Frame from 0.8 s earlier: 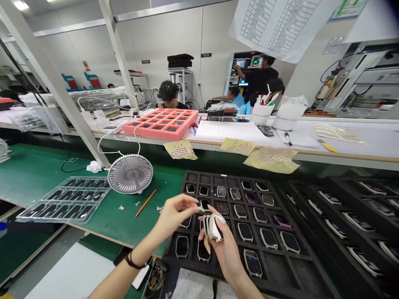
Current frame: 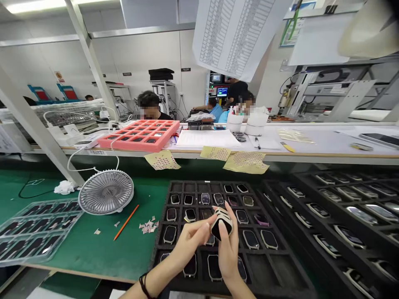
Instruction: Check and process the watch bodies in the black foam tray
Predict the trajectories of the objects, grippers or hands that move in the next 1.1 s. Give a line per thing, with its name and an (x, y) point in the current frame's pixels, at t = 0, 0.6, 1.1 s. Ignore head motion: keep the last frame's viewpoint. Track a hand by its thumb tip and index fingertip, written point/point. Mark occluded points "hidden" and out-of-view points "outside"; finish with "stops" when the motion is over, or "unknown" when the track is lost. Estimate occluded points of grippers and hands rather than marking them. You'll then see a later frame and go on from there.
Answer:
stack of silver watch bodies: (221, 223) (225, 208) (214, 202)
left hand: (212, 226)/(219, 216) (221, 220)/(227, 194) (213, 208)/(216, 198)
right hand: (222, 220)/(226, 203) (225, 202)/(223, 189) (215, 200)/(213, 189)

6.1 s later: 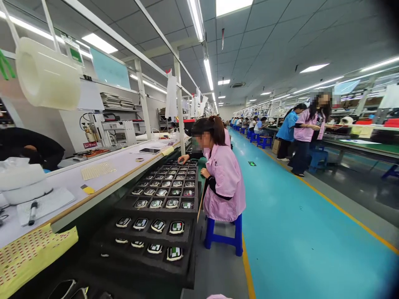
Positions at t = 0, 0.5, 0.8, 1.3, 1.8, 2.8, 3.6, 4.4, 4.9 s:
stack of silver and purple watch bodies: hidden hidden hidden hidden hidden hidden hidden (54, 297) outside

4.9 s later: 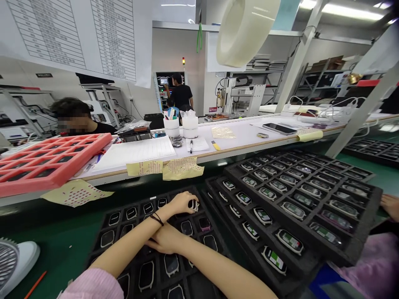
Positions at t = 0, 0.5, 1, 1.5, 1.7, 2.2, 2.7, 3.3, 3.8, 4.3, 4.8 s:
stack of silver and purple watch bodies: (193, 204) (180, 211) (169, 206) (132, 252) (123, 265) outside outside outside outside outside outside
left hand: (193, 212)/(198, 202) (179, 219)/(185, 213) (174, 213)/(176, 203) (132, 269)/(138, 233) outside/(133, 255) outside outside (65, 298)/(89, 289) outside outside/(93, 284) outside/(77, 289)
right hand: (144, 246)/(141, 233) (137, 274)/(147, 263) (162, 223)/(157, 223) (121, 262)/(125, 243) outside/(107, 273) (98, 284)/(90, 286) (90, 283)/(83, 283) (94, 284)/(98, 268) (90, 289)/(104, 265) outside/(107, 266) (86, 293)/(105, 263)

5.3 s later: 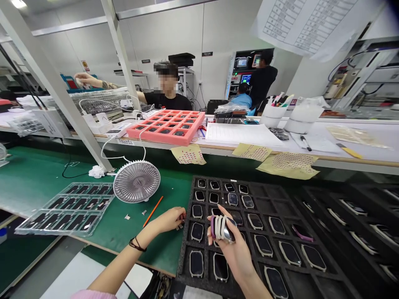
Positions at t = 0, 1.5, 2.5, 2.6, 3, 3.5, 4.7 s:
stack of silver and purple watch bodies: (222, 228) (215, 248) (223, 246) (224, 244) (224, 241) (226, 233) (230, 232)
left hand: (181, 220)/(186, 222) (210, 250)/(212, 260) (180, 214)/(178, 212) (178, 214)/(177, 214) (174, 215)/(176, 214) (214, 219)/(220, 216) (180, 222)/(180, 223)
right hand: (227, 217)/(221, 205) (213, 229)/(200, 246) (222, 229)/(208, 218) (224, 228)/(210, 216) (225, 226)/(211, 215) (232, 225)/(228, 206) (234, 225)/(233, 207)

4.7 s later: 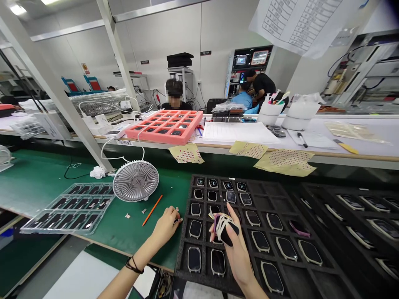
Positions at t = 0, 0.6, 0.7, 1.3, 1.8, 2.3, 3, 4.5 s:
stack of silver and purple watch bodies: (224, 228) (228, 230) (230, 230) (255, 225) (251, 210) (249, 199) (254, 200) (255, 202)
left hand: (178, 220)/(179, 221) (222, 223)/(220, 222) (225, 224)/(225, 225) (252, 240)/(247, 214) (246, 206)/(259, 187) (253, 209)/(255, 189) (222, 182)/(219, 179) (206, 180)/(215, 177)
right hand: (228, 220)/(228, 204) (231, 224)/(232, 205) (233, 224)/(234, 205) (257, 218)/(256, 202) (247, 195)/(251, 179) (252, 196)/(244, 192) (250, 196)/(245, 193) (250, 199)/(246, 195)

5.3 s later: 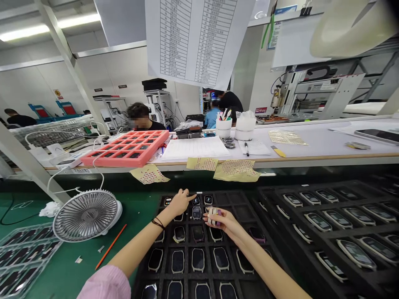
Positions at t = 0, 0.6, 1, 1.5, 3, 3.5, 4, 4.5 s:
left hand: (187, 200)/(196, 195) (197, 198)/(206, 194) (197, 203)/(207, 200) (189, 206)/(198, 201) (230, 215)/(234, 201) (240, 200)/(244, 194) (228, 208)/(223, 196) (212, 217)/(215, 206)
right hand: (209, 215)/(208, 210) (209, 215)/(208, 210) (209, 215)/(208, 210) (210, 215)/(208, 210) (237, 193)/(234, 197) (240, 195)/(238, 195) (230, 202)/(230, 192) (239, 195)/(240, 186)

